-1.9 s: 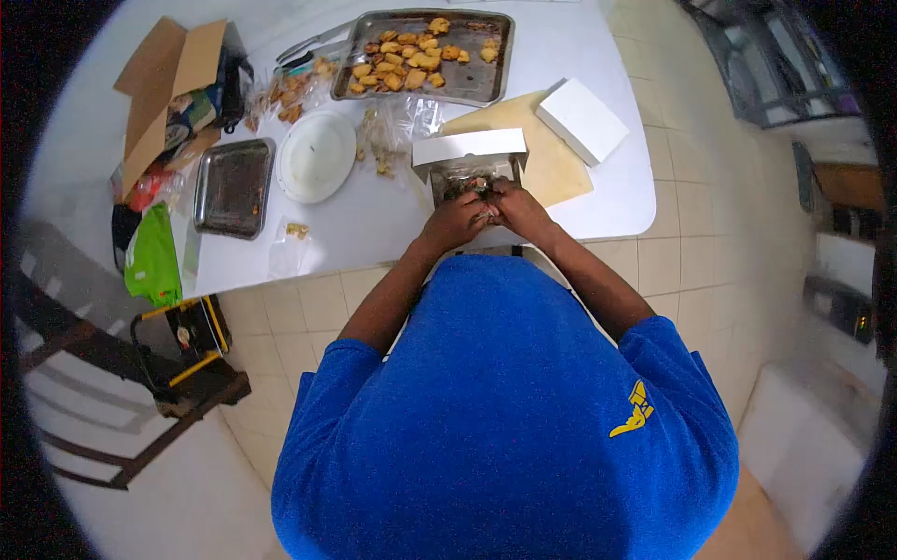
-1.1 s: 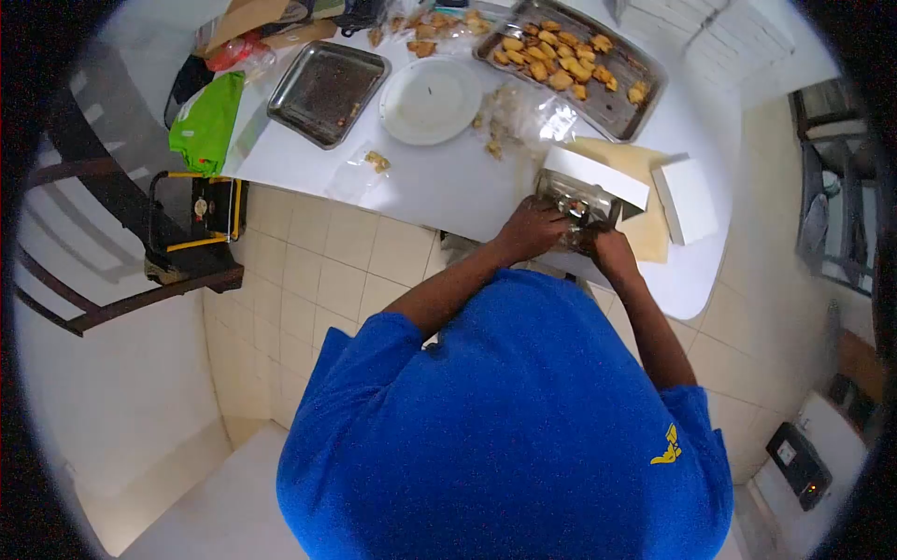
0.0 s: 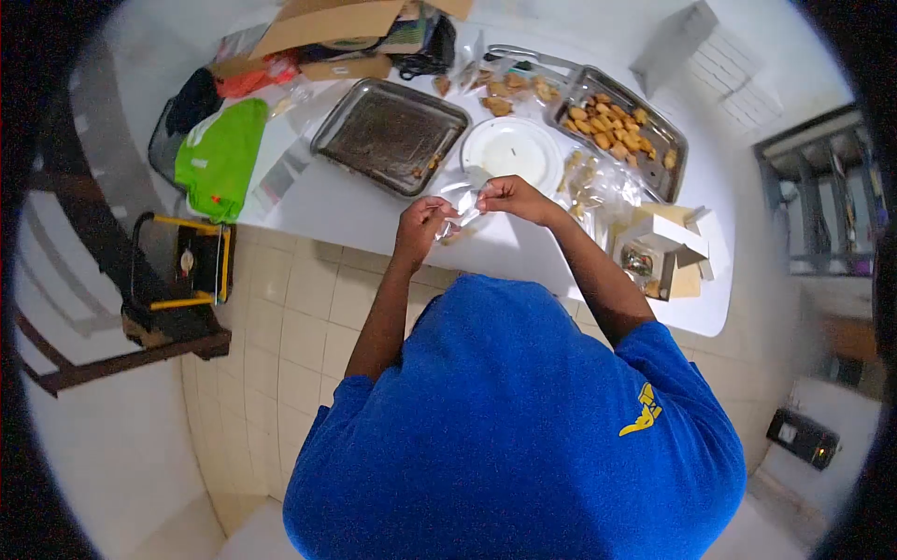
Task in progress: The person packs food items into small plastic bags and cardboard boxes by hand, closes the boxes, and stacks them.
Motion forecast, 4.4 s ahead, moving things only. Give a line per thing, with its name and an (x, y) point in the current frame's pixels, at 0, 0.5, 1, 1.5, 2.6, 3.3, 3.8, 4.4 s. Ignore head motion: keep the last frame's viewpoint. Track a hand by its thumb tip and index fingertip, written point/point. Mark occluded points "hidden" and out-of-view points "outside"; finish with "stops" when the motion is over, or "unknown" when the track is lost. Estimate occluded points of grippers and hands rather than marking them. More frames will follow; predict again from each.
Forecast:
small clear plastic bag with food pieces: (458, 214) (503, 220) (507, 248) (505, 234) (532, 258) (631, 265) (696, 298) (675, 261)
left hand: (447, 208)/(448, 206) (486, 207)/(488, 205) (488, 257)/(488, 258) (492, 224)/(485, 210) (518, 225)/(522, 234) (649, 229)/(643, 219) (722, 314)/(722, 302) (721, 254)/(713, 258)
right hand: (482, 209)/(475, 202) (529, 216)/(526, 211) (527, 273)/(524, 271) (530, 240)/(539, 216) (561, 261)/(554, 258) (689, 294)/(681, 292) (727, 295)/(721, 293) (687, 293)/(686, 265)

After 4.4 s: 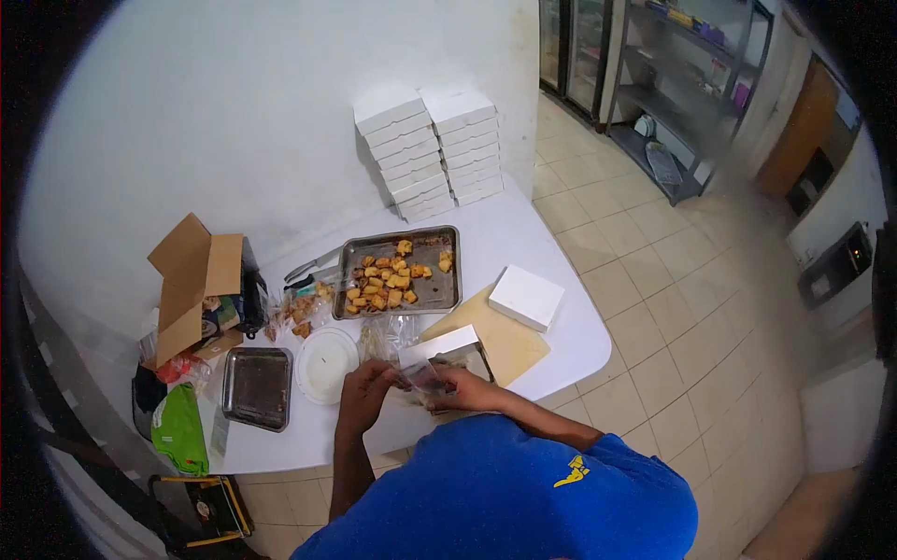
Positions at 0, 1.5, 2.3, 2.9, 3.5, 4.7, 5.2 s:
small clear plastic bag with food pieces: (419, 382) (441, 367) (403, 368) (357, 374) (318, 409) (357, 426) (363, 425)
left hand: (391, 372)/(397, 376) (434, 343)/(431, 354) (370, 347)/(377, 343) (324, 367)/(323, 357) (311, 408)/(325, 403) (352, 430)/(347, 411) (348, 433)/(352, 430)
right hand: (429, 406)/(418, 383) (465, 376)/(458, 370) (434, 361)/(426, 363) (349, 348)/(350, 344) (297, 386)/(296, 378) (362, 428)/(357, 399) (374, 422)/(365, 420)

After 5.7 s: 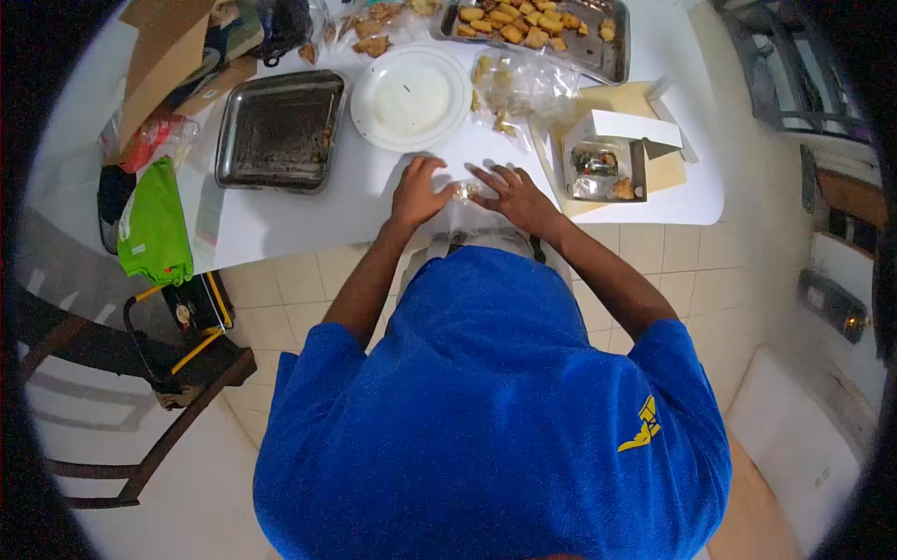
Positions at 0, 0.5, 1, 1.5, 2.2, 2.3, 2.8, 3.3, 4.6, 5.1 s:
small clear plastic bag with food pieces: (461, 193) (472, 186) (485, 166) (498, 153) (500, 126) (502, 124) (501, 129) (489, 132) (563, 205) (620, 164)
left hand: (445, 184)/(447, 171) (457, 191)/(453, 175) (485, 177)/(486, 162) (474, 160)/(480, 147) (474, 142)/(482, 124) (478, 135)/(489, 121) (483, 141)/(485, 126) (479, 131)/(479, 114) (560, 209)/(569, 191) (624, 149)/(619, 145)
right hand: (494, 205)/(473, 196) (494, 200)/(488, 187) (519, 161)/(480, 159) (549, 131)/(487, 112) (537, 112)/(480, 93) (538, 108)/(484, 89) (537, 116)/(490, 104) (491, 134)/(482, 121) (594, 187)/(565, 189) (647, 181)/(646, 167)

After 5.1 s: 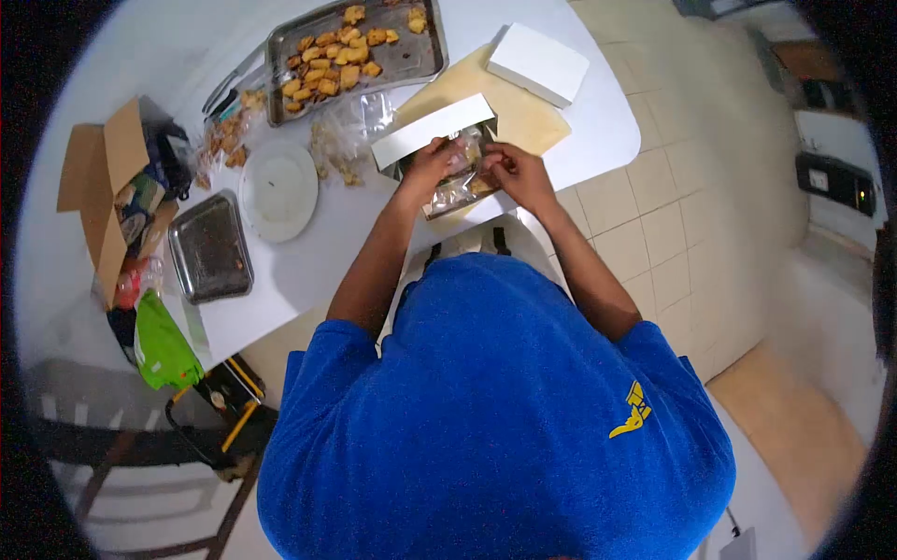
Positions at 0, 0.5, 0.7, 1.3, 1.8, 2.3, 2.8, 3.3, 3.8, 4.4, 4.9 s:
white cardboard food box with hinged lid: (443, 154) (443, 154) (443, 154) (443, 154) (447, 160) (453, 164) (456, 175) (457, 170) (440, 153) stops
small clear plastic bag with food pieces: (460, 161) (451, 172) (434, 213) (363, 250) (377, 236) (388, 178) (387, 190) (385, 201) (362, 167) stops
left hand: (458, 142)/(460, 138) (451, 166)/(438, 150) (421, 209)/(402, 195) (354, 247)/(355, 230) (372, 224)/(378, 226) (399, 182)/(389, 155) (405, 216)/(407, 180) (397, 198)/(385, 182) (371, 159)/(361, 149) stops
right hand: (493, 165)/(489, 149) (497, 147)/(489, 140) (490, 197)/(479, 182) (383, 264)/(362, 241) (484, 137)/(470, 94) (507, 143)/(484, 100) (521, 171)/(490, 145) (498, 140)/(483, 107) (396, 196)/(408, 181) (390, 157)/(391, 155) (388, 156)/(388, 153)

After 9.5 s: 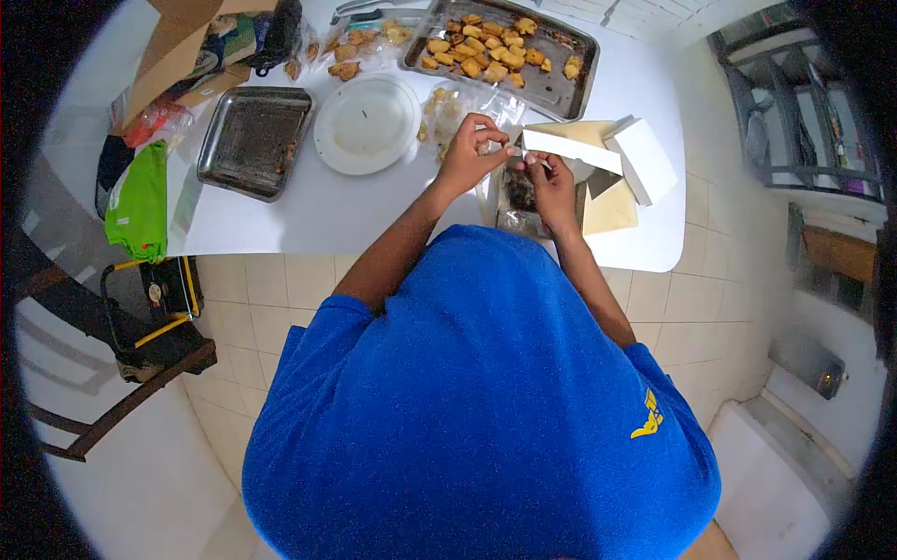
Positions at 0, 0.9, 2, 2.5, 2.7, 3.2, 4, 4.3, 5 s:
left hand: (512, 155)/(492, 128) (512, 152)/(493, 131) (500, 155)/(483, 129) (502, 155)/(484, 129) (502, 153)/(494, 136) (508, 161)/(507, 143) (513, 145)/(505, 138) (508, 149)/(502, 141) (495, 216)/(495, 206)
right hand: (529, 159)/(526, 155) (528, 152)/(523, 156) (512, 160)/(509, 160) (513, 165)/(514, 161) (518, 158)/(518, 154) (518, 158)/(516, 150) (517, 154)/(514, 146) (570, 202)/(585, 188) (590, 228)/(589, 205)

